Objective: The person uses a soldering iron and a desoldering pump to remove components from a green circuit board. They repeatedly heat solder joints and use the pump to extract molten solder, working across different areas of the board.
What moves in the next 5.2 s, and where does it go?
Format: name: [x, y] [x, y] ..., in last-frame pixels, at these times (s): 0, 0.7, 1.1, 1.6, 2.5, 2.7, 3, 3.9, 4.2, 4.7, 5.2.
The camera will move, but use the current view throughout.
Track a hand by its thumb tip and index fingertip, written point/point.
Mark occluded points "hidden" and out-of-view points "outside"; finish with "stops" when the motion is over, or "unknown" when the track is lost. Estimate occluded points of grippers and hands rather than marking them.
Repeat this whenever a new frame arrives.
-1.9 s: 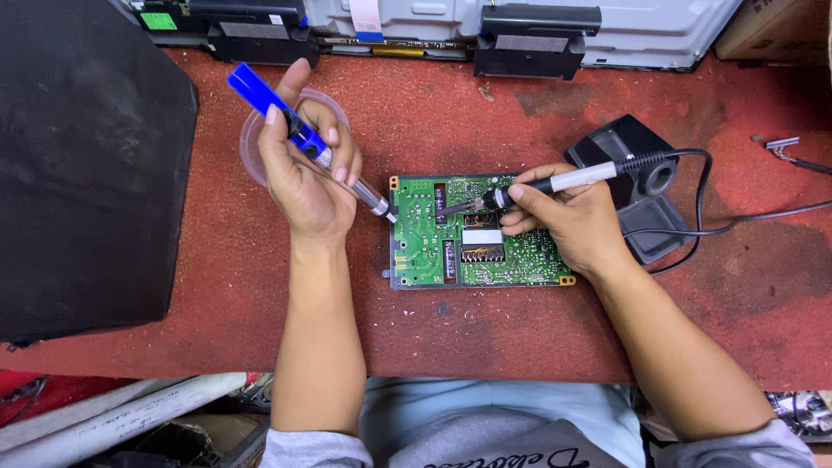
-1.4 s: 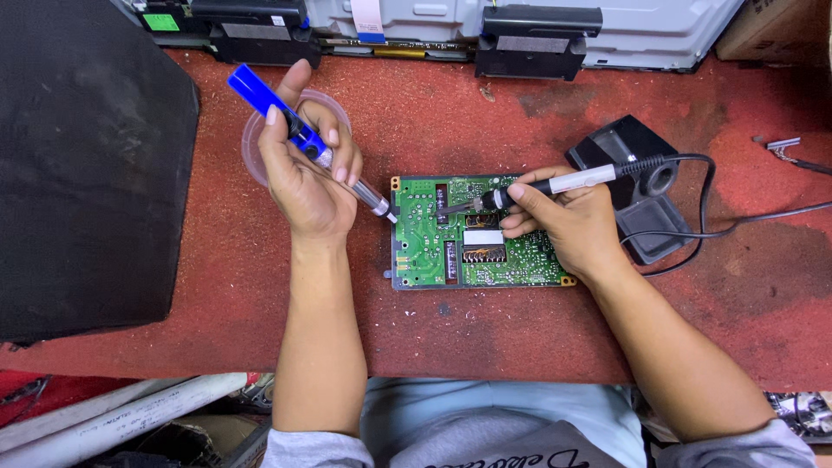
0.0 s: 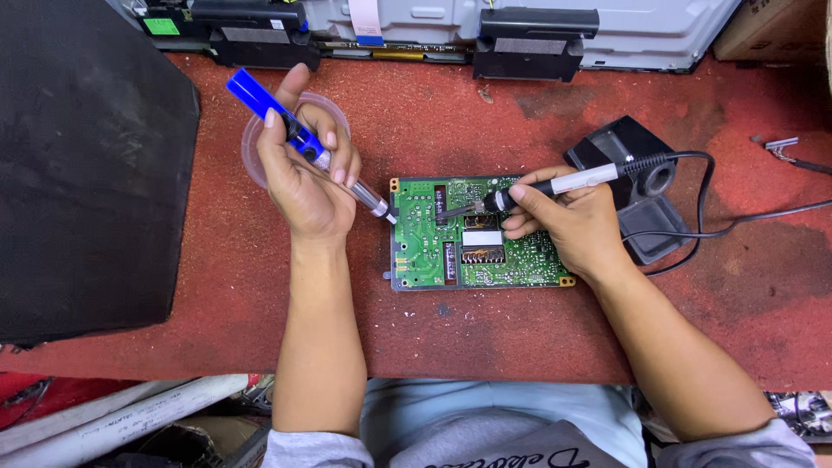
black and white soldering iron: [549, 187] [548, 186] [547, 185] [542, 187] [549, 184] [548, 184] [545, 184] [545, 186] [540, 219] [540, 234] [543, 230]
right hand: [513, 190]/[513, 184] [513, 191]/[513, 183] [515, 188]/[517, 181] [509, 189]/[510, 184] [516, 184]/[516, 182] [514, 185]/[514, 182] [512, 187]/[510, 184] [511, 190]/[510, 184] [496, 225]/[506, 209] [494, 238]/[504, 221] [498, 232]/[508, 219]

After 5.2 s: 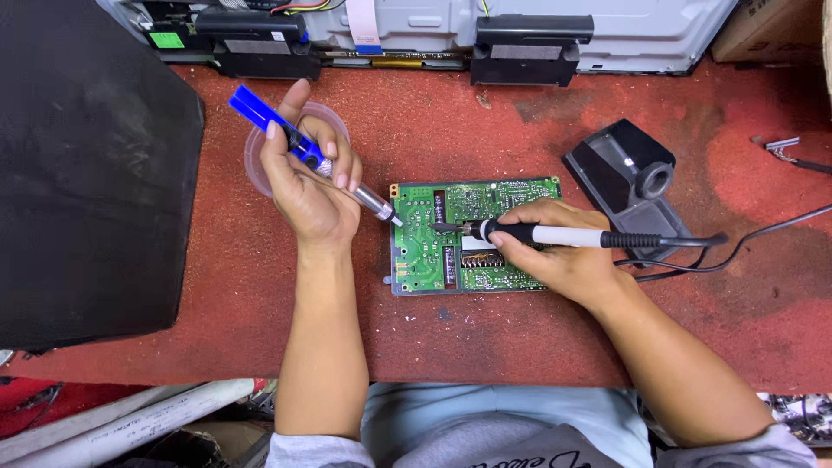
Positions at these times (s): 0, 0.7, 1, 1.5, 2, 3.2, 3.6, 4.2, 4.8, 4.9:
blue and silver desoldering pump: [316, 159] [315, 159] [318, 159] [303, 154] [310, 154] [321, 160] [325, 160] [306, 163] [288, 223] [285, 245]
black and white soldering iron: [539, 234] [545, 209] [545, 204] [545, 202] [544, 201] [545, 194] [556, 189] [645, 186] [640, 302] [603, 318]
left hand: [273, 126]/[304, 87] [274, 128]/[304, 87] [277, 128]/[309, 87] [283, 124]/[285, 87] [296, 128]/[273, 78] [291, 132]/[295, 87] [290, 133]/[297, 90] [265, 133]/[273, 90] [240, 220]/[258, 181] [232, 244]/[248, 208]
right hand: [495, 236]/[504, 223] [505, 211]/[513, 201] [506, 206]/[511, 196] [506, 206]/[511, 194] [505, 204]/[510, 193] [510, 196]/[511, 191] [522, 191]/[524, 187] [631, 168]/[620, 166] [603, 291]/[619, 271] [559, 302]/[569, 283]

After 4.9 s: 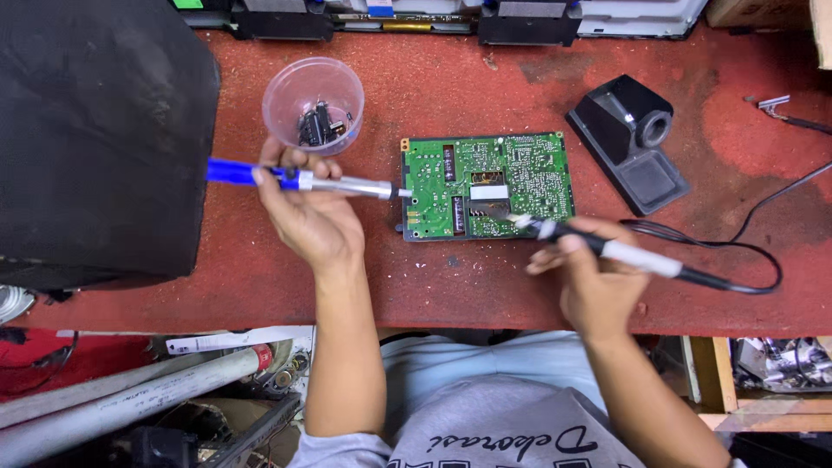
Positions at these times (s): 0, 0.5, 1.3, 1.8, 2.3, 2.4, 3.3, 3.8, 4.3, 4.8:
blue and silver desoldering pump: [307, 181] [314, 206] stops
black and white soldering iron: [607, 248] [526, 264] [521, 265] [523, 266] [522, 268] [523, 267] [524, 263] [528, 251] [517, 271] [522, 271]
left hand: [259, 173]/[273, 143] [268, 207]/[278, 171] stops
right hand: [565, 235]/[574, 220] [488, 254]/[501, 238] [478, 255]/[489, 241] [483, 253]/[494, 239] [483, 256]/[494, 242] [481, 257]/[492, 243] [483, 252]/[494, 240] [494, 243]/[501, 233] [482, 260]/[494, 246] [481, 258]/[492, 246]

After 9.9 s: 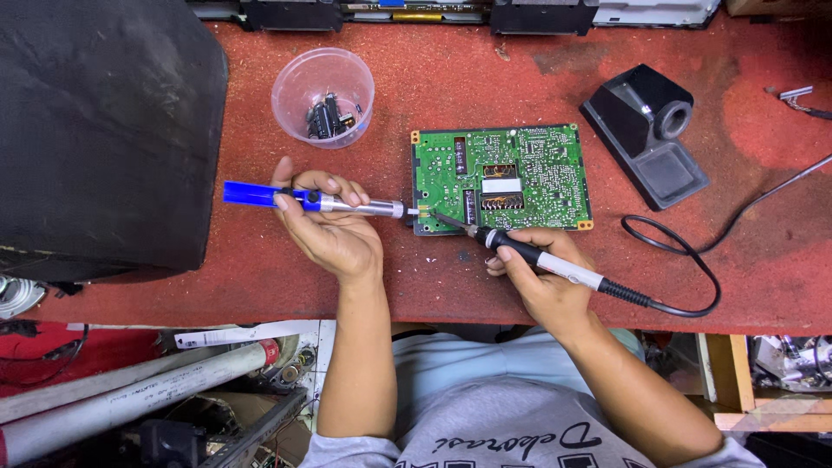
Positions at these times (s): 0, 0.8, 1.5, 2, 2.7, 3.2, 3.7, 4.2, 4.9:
blue and silver desoldering pump: [321, 202] [327, 200] [328, 200] [333, 198] [335, 198] [332, 199] [333, 198] [333, 199] [356, 185]
black and white soldering iron: [539, 259] [539, 258] [539, 259] [538, 260] [539, 260] [537, 260] [539, 262] [541, 261] [560, 254]
left hand: [276, 200]/[285, 162] [282, 197]/[292, 160] [284, 198]/[294, 159] [288, 197]/[298, 158] [337, 184]/[302, 156] [331, 187]/[296, 157] [332, 187]/[297, 157] [333, 186]/[298, 156] [373, 172]/[334, 134]

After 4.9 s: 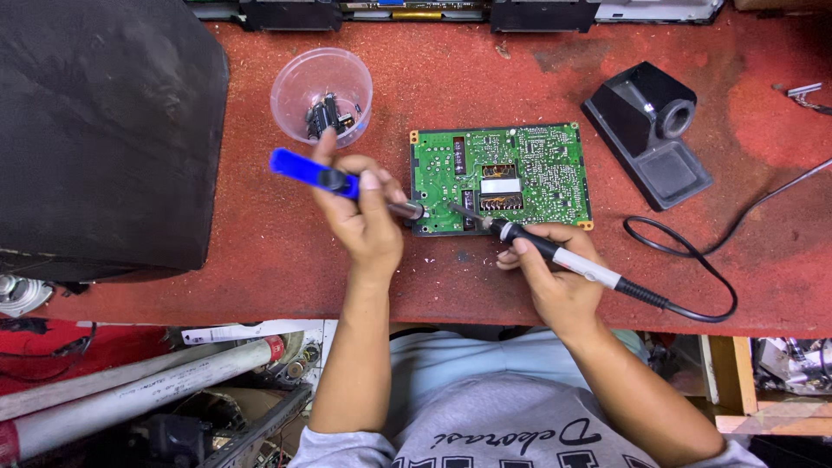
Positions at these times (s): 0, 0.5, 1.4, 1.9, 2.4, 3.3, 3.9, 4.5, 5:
blue and silver desoldering pump: [351, 187] [352, 174] [324, 187] [325, 187] [329, 186] [343, 185] [464, 186] [335, 219] [368, 199]
black and white soldering iron: [556, 255] [545, 257] [539, 260] [539, 260] [539, 260] [547, 260] [561, 263] stops
left hand: [367, 174]/[328, 137] [356, 154]/[322, 123] [311, 168]/[278, 139] [312, 167]/[280, 139] [317, 167]/[284, 136] [341, 167]/[303, 132] [472, 189]/[465, 138] [235, 204]/[333, 226] [378, 187]/[278, 145]
right hand: [509, 240]/[521, 229] [502, 248]/[514, 233] [497, 251]/[505, 236] [498, 250]/[508, 235] [496, 251]/[508, 235] [506, 249]/[517, 234] [517, 252]/[528, 238] stops

